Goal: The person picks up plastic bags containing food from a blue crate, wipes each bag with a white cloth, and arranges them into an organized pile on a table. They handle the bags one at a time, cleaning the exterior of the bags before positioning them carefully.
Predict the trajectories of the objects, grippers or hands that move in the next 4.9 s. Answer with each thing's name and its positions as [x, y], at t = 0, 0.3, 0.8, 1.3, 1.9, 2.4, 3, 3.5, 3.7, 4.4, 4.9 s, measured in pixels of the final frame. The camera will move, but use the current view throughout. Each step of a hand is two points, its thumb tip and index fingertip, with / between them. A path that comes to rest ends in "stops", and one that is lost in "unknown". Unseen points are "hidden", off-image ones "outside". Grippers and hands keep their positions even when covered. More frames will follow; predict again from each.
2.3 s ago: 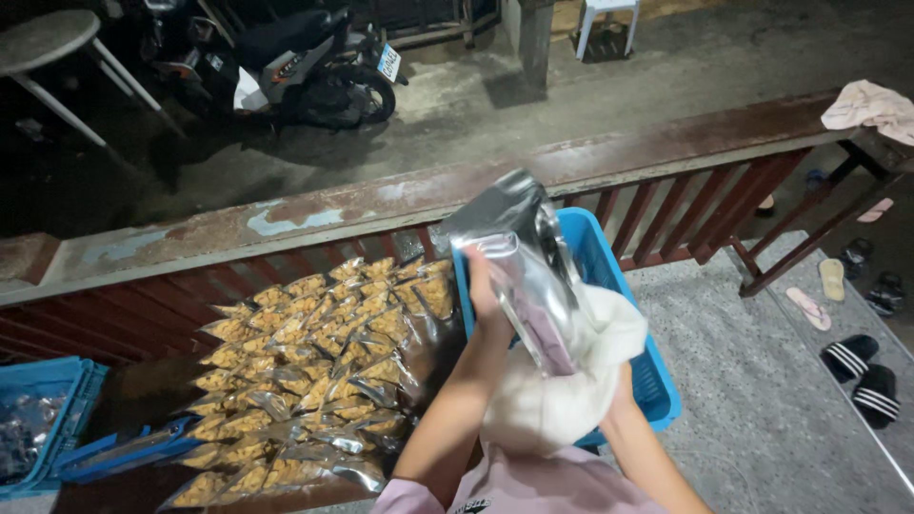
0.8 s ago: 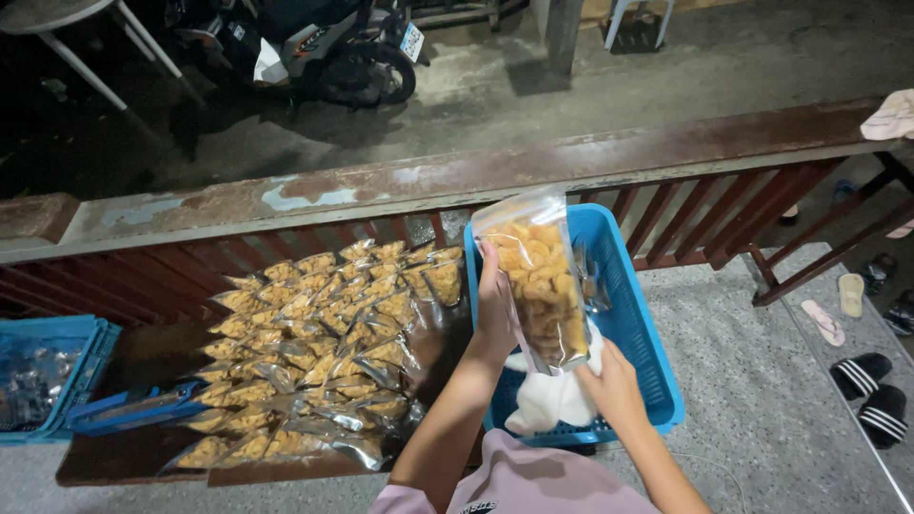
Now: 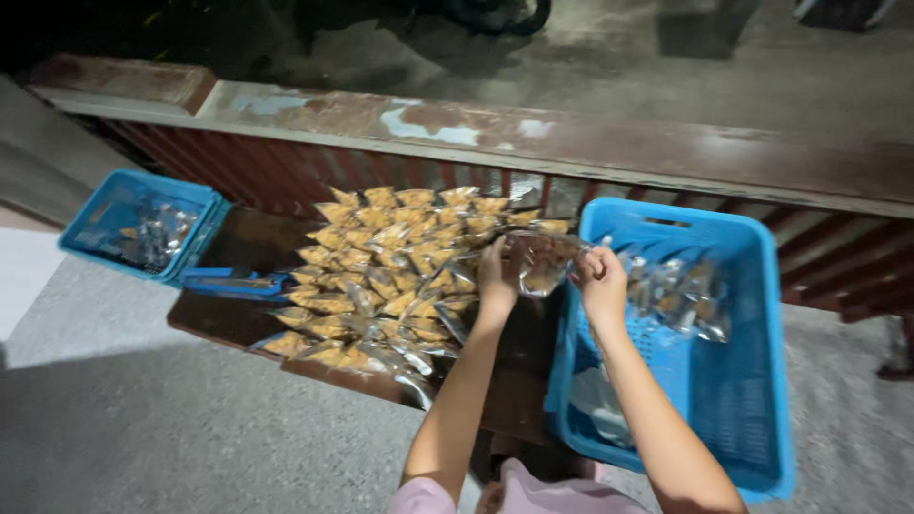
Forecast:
white cloth: [597, 403] [597, 403] [597, 403] [597, 403] [631, 387] [758, 366] outside [880, 424] [831, 418] [772, 370] [775, 387]
foil-backed snack bag: [543, 261] [523, 266] [523, 266] [555, 253] stops
foil-backed snack bag: hidden hidden hidden hidden [611, 282] [692, 275] [702, 391] [686, 397] [681, 398] [666, 425] [679, 426]
left hand: [521, 247]/[508, 238] [510, 260]/[504, 244] [513, 269]/[504, 261] [527, 278]/[517, 269] [595, 304]/[593, 305] [669, 282]/[668, 271] [735, 299]/[706, 310] [745, 323]/[718, 325] [728, 319]/[702, 322] [721, 334]/[722, 334] [718, 338]/[731, 339]
right hand: [577, 258]/[580, 258] [544, 262]/[550, 254] [526, 250]/[528, 244] [568, 294]/[562, 284] [629, 437]/[615, 424] [744, 387]/[744, 372] [845, 364]/[864, 313] [800, 377]/[796, 345] [755, 379]/[754, 355] [751, 361]/[753, 332] [773, 388]/[772, 359]

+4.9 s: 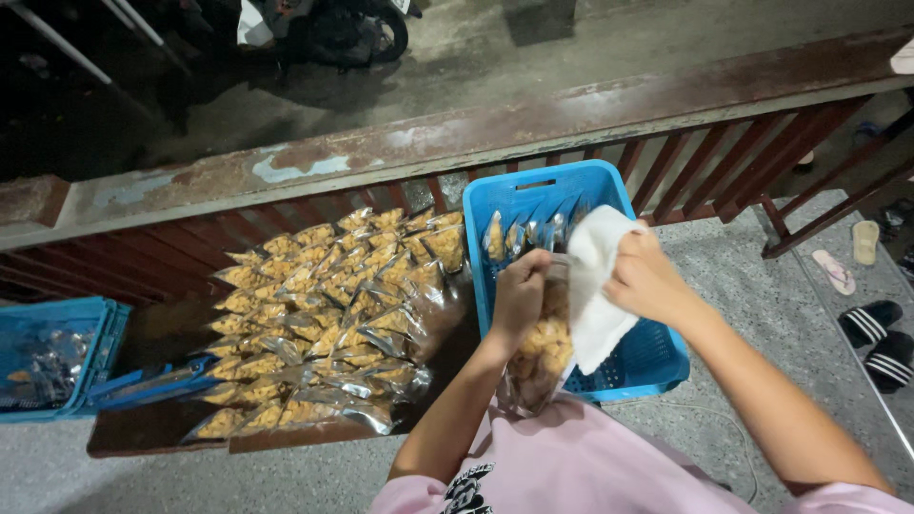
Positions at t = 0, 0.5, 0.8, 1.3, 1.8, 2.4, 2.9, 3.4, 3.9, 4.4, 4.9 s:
white cloth: [600, 283] [593, 279] [600, 270] [588, 287] [590, 286] [594, 283] [591, 304] [575, 282] [585, 261] [564, 265] [557, 260]
foil-backed snack bag: [543, 343] [543, 342] [543, 334] [542, 344] [535, 334] [538, 330] [538, 301] [514, 265] [554, 274] [522, 245] [520, 219]
left hand: [543, 258]/[555, 256] [538, 263]/[556, 266] [528, 258]/[535, 257] [542, 262]/[551, 248] [517, 258]/[526, 255] [514, 253]/[517, 258] [567, 304]/[497, 254] [540, 272]/[505, 227] [556, 275]/[563, 247] [527, 255]/[555, 226] [526, 254]/[529, 226]
right hand: [607, 286]/[601, 263] [579, 283]/[570, 253] [594, 283]/[589, 254] [577, 273]/[552, 254] [599, 282]/[573, 265] [602, 282]/[579, 265] [593, 291]/[576, 271] [593, 261]/[582, 244] [591, 224]/[573, 216] [544, 267]/[564, 219] [543, 272]/[565, 219]

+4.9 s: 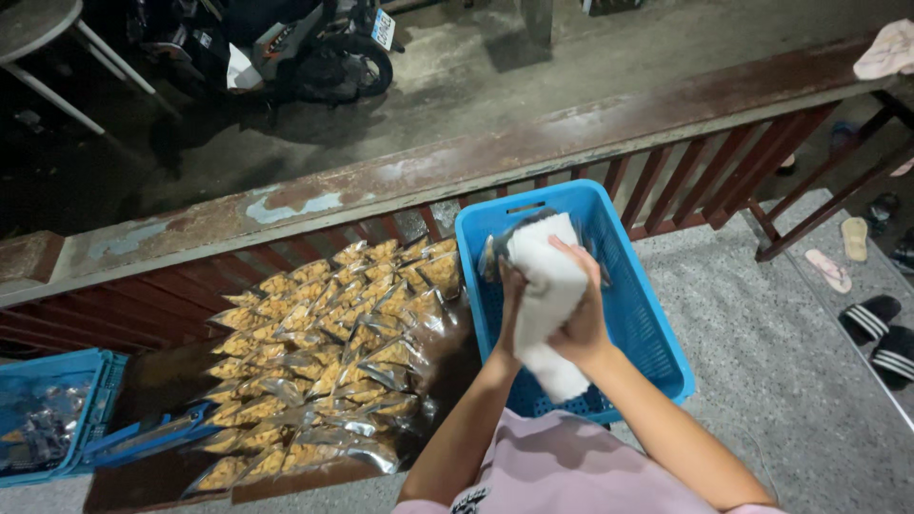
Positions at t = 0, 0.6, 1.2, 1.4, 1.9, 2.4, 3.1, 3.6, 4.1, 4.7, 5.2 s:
white cloth: [548, 293] [553, 332] [563, 328] [559, 344] [570, 307] [561, 308] [590, 375] [562, 383] stops
foil-backed snack bag: [511, 250] [522, 253] [521, 246] [524, 241] [541, 242] [541, 231] [529, 268] [460, 292] [430, 313] [447, 316] [436, 300]
left hand: [520, 285]/[521, 256] [508, 258]/[508, 235] [492, 238]/[507, 222] [485, 220]/[504, 209] [500, 245]/[516, 201] [523, 251]/[527, 203] [468, 242]/[525, 216] [420, 274]/[418, 259] [399, 309]/[394, 294] [422, 318]/[419, 314] [414, 313]/[416, 293]
right hand: [537, 303]/[554, 250] [543, 337]/[538, 308] [561, 326]/[560, 298] [600, 301]/[579, 284] [549, 326]/[565, 261] [566, 306]/[559, 272] [588, 363]/[597, 349] [484, 302]/[482, 279] [428, 325]/[442, 302] [442, 321]/[463, 306] [443, 314]/[454, 302]

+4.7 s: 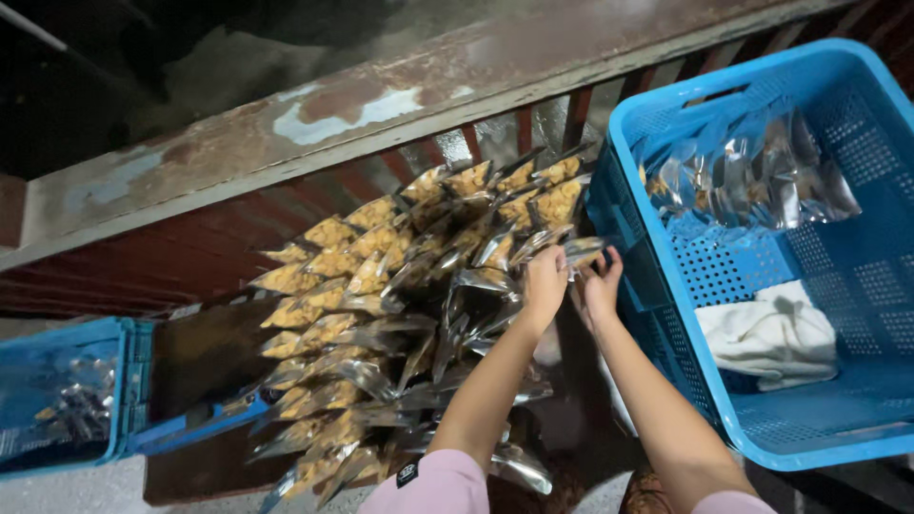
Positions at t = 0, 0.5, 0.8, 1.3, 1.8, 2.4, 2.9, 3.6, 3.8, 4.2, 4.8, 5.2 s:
white cloth: [767, 338] [767, 338] [767, 338] [797, 336] [828, 364] outside outside outside outside outside outside outside
foil-backed snack bag: hidden hidden hidden [791, 186] [872, 177] outside [880, 308] outside outside outside outside outside
left hand: [566, 264]/[560, 258] [562, 259]/[560, 230] [659, 240]/[651, 221] [843, 230]/[797, 203] [870, 210]/[844, 193] [827, 204]/[810, 196] [851, 186]/[828, 196] outside outside outside outside outside
right hand: [581, 263]/[608, 241] [589, 256]/[598, 237] [746, 263]/[738, 253] [790, 382]/[772, 376] [826, 361]/[815, 360] outside outside outside outside outside outside outside

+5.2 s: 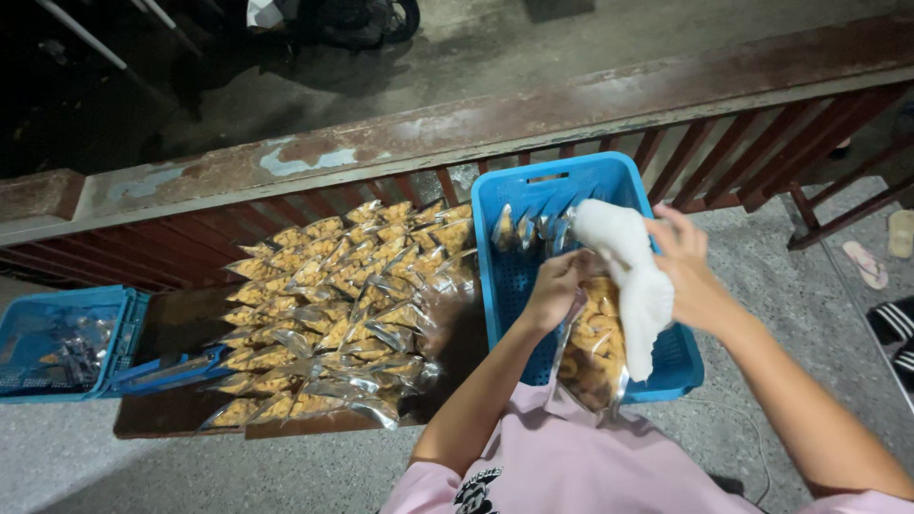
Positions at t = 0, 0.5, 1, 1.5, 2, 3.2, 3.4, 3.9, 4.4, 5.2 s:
white cloth: [633, 278] [631, 283] [689, 260] [637, 293] [601, 251] [635, 216] [625, 228] [640, 218] [610, 302] [605, 259]
foil-backed snack bag: [594, 340] [595, 344] [594, 333] [591, 343] [596, 340] [624, 337] [576, 230] [607, 338] [565, 226] [585, 206]
left hand: [589, 255]/[604, 264] [583, 258]/[602, 263] [587, 241]/[594, 250] [580, 269]/[593, 263] [580, 255]/[590, 251] [610, 257]/[618, 230] [584, 232]/[604, 234] [581, 242]/[619, 224] [507, 203]/[556, 199] [547, 217]/[604, 203]
right hand: [631, 290]/[625, 252] [634, 285]/[627, 260] [661, 263]/[655, 251] [637, 282]/[625, 276] [613, 272]/[610, 262] [620, 252]/[623, 223] [595, 268]/[603, 260] [598, 265]/[604, 228] [620, 302]/[620, 273] [591, 275]/[606, 233]

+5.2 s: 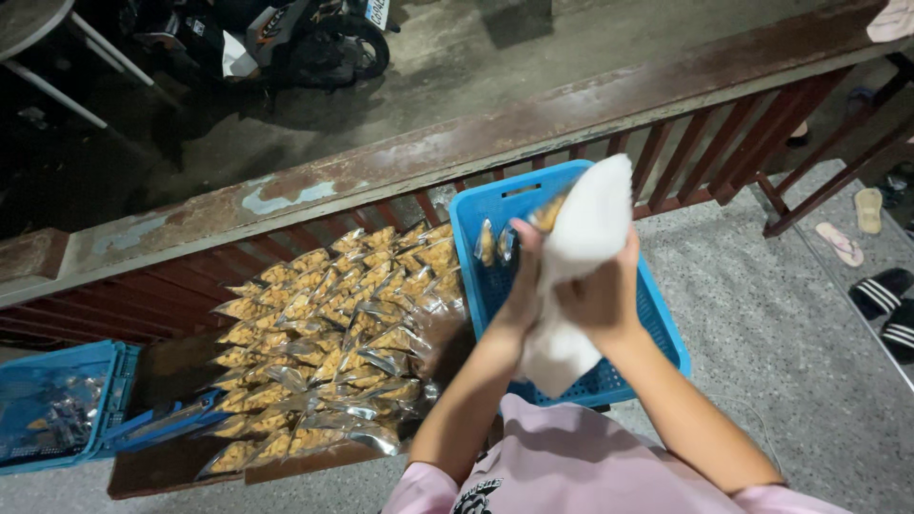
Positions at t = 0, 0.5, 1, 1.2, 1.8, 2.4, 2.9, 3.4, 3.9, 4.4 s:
white cloth: [581, 264] [567, 302] [574, 303] [582, 324] [582, 366] [582, 366] [582, 366] [582, 366] [586, 353] [580, 366]
foil-backed snack bag: [550, 214] [536, 217] [532, 224] [528, 232] [517, 275] [405, 316] [416, 327] [411, 313] [426, 283] hidden
left hand: [516, 227]/[568, 209] [502, 212]/[522, 191] [489, 207]/[530, 188] [472, 206]/[525, 182] [481, 247]/[483, 232] [378, 302]/[381, 293] [400, 328]/[398, 326] [397, 335]/[395, 327] [514, 280]/[513, 279] [600, 302]/[603, 281]
right hand: [562, 277]/[570, 236] [551, 310]/[567, 269] [556, 315]/[562, 279] [584, 298]/[584, 269] [561, 234]/[552, 210] [438, 285]/[433, 280] [432, 317]/[441, 311] [421, 317]/[433, 302] [554, 347]/[553, 346] [589, 383]/[590, 382]

